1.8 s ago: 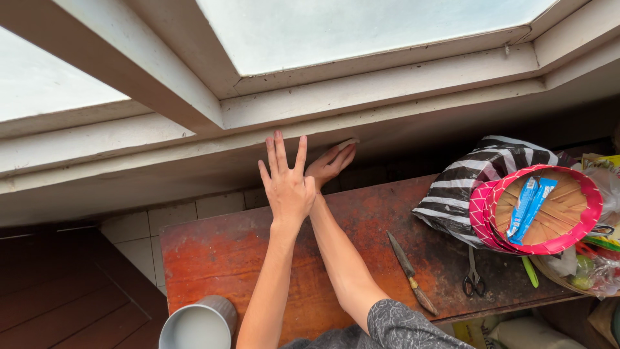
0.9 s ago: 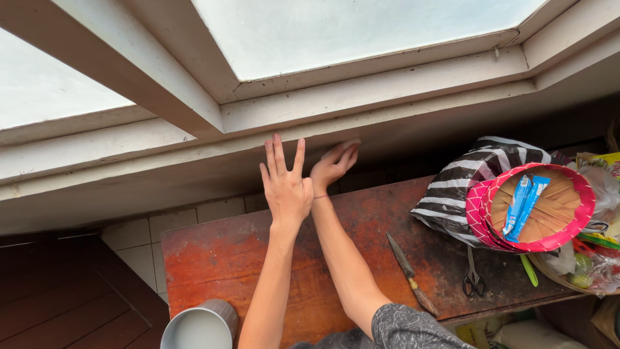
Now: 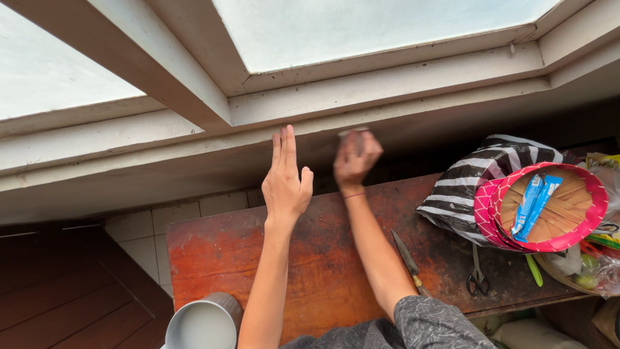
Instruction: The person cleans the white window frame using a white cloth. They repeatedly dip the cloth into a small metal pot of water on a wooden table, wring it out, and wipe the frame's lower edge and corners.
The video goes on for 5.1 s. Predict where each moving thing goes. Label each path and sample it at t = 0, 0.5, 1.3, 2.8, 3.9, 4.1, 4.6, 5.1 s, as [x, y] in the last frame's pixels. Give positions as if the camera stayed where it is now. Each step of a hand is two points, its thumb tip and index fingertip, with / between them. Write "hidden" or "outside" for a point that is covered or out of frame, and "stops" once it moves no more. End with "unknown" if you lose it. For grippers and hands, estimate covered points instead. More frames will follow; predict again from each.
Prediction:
white folded cloth: [354, 132] [353, 137] [396, 138] [312, 158] stops
right hand: [346, 139]/[356, 128] [336, 144]/[354, 133] [386, 139]/[404, 130] [323, 150]/[312, 146] [327, 154]/[320, 154] [323, 153]/[313, 154] [323, 153]/[313, 157] [326, 151]/[319, 151]

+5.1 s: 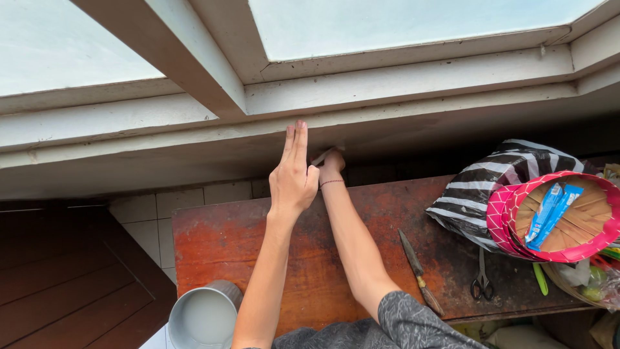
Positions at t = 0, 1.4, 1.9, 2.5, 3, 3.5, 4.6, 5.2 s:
white folded cloth: [323, 155] [323, 154] [328, 152] [325, 152] [322, 156] [324, 150] [273, 261] [207, 314]
left hand: [306, 168]/[300, 123] [306, 168]/[299, 122] [306, 168]/[300, 123] [306, 167]/[300, 122] [304, 169]/[297, 124] [304, 167]/[297, 123] [239, 275]/[241, 257] [195, 345]/[168, 347]
right hand: [335, 146]/[328, 145] [335, 145]/[324, 146] [339, 146]/[329, 146] [332, 145]/[320, 144] [331, 147]/[322, 145] [331, 145]/[321, 141] [287, 246]/[261, 240] [204, 316]/[198, 302]

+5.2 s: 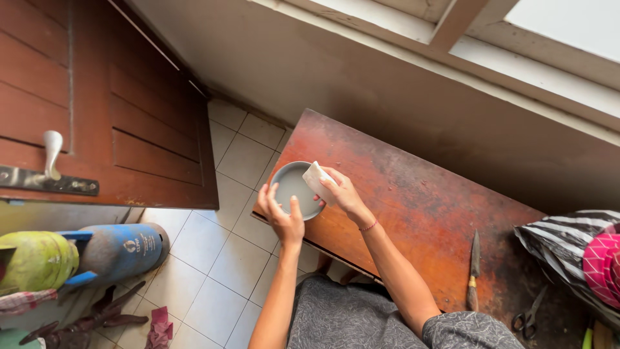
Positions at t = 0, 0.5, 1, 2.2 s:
white folded cloth: [319, 180] [290, 187] [306, 185] [302, 208]
small grey pot with handle: [296, 192] [302, 191] [302, 190] [313, 205]
left hand: [293, 198]/[275, 185] [283, 200]/[265, 186] [290, 203]/[273, 189] [296, 223]/[298, 215]
right hand: [322, 178]/[314, 169] [295, 197]/[291, 183] [299, 199]/[299, 188] [298, 213]/[307, 202]

